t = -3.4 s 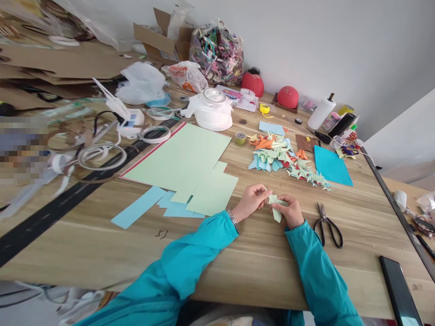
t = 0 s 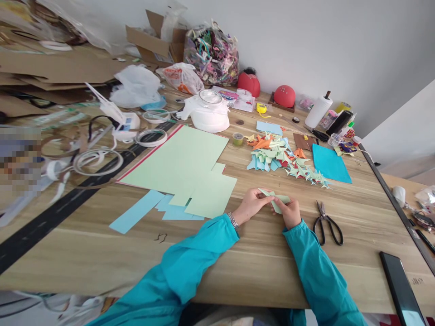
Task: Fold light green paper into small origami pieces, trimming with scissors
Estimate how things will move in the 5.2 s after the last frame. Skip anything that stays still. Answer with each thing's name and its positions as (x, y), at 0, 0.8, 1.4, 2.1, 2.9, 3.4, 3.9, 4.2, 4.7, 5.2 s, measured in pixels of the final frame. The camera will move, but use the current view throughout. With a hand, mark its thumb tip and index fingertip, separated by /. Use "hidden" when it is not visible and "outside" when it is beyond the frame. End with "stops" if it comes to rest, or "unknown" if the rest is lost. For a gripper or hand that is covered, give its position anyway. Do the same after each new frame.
light green folded origami paper: (277, 200) (271, 196) (274, 197) (272, 193) (267, 200) (269, 194) stops
left hand: (276, 198)/(273, 194) (270, 192)/(265, 188) (273, 193)/(268, 188) (276, 198)/(273, 189) (273, 197)/(274, 192) (275, 198)/(274, 192) (277, 202)/(278, 195) (277, 202)/(274, 196) (275, 198)/(271, 201) (275, 200)/(271, 202)
right hand: (274, 198)/(271, 200) (275, 197)/(278, 207) (275, 200)/(273, 199) (272, 205)/(270, 205) (279, 196)/(277, 201) (280, 196)/(279, 198) (279, 196)/(278, 198) (280, 196)/(278, 200) (276, 199)/(276, 197) (274, 202)/(274, 202)

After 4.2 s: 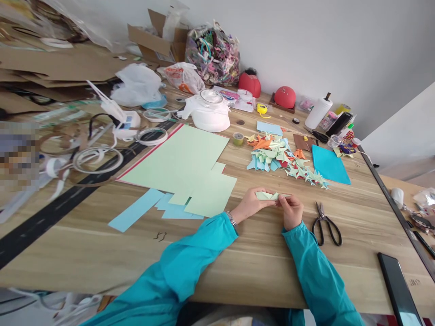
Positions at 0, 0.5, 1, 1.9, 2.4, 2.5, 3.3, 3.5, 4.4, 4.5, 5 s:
right hand: (279, 196)/(278, 201) (276, 199)/(276, 198) (274, 202)/(274, 202) (273, 204)/(274, 201) (275, 203)/(277, 203) (276, 203)/(278, 203) (275, 209)/(268, 209) (277, 208)/(267, 208) (272, 204)/(270, 203) stops

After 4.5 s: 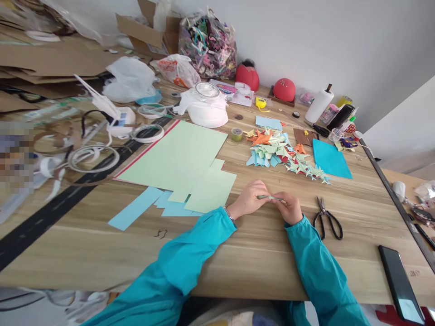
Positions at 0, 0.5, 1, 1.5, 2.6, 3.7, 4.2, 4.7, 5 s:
light green folded origami paper: (269, 197) (270, 197) (273, 197) (273, 198) (273, 197) (275, 198) (278, 196) (272, 199) (272, 197)

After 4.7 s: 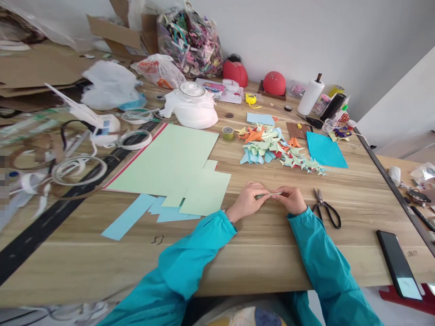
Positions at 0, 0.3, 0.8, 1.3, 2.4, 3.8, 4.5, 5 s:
light green folded origami paper: (268, 195) (267, 192) (268, 193) (269, 196) (260, 206) stops

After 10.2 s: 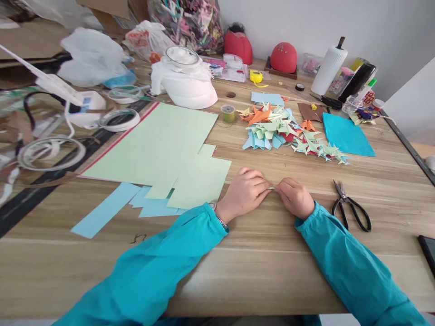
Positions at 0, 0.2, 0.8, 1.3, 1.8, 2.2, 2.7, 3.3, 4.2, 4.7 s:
light green folded origami paper: (272, 188) (271, 187) (273, 188) (267, 190) (269, 193) (268, 192) (266, 192) (263, 194) (264, 189) (265, 190)
left hand: (271, 189)/(272, 189) (269, 189)/(270, 188) (270, 188)/(268, 191) (269, 191)/(271, 187) (269, 192)/(269, 194) (270, 193)/(272, 192) (272, 195)/(271, 196) (271, 198)/(273, 194) (271, 193)/(271, 193) (271, 192)/(273, 194)
right hand: (278, 188)/(275, 195) (277, 187)/(274, 191) (273, 192)/(271, 191) (276, 192)/(273, 195) (268, 196)/(269, 194) (271, 193)/(269, 189) stops

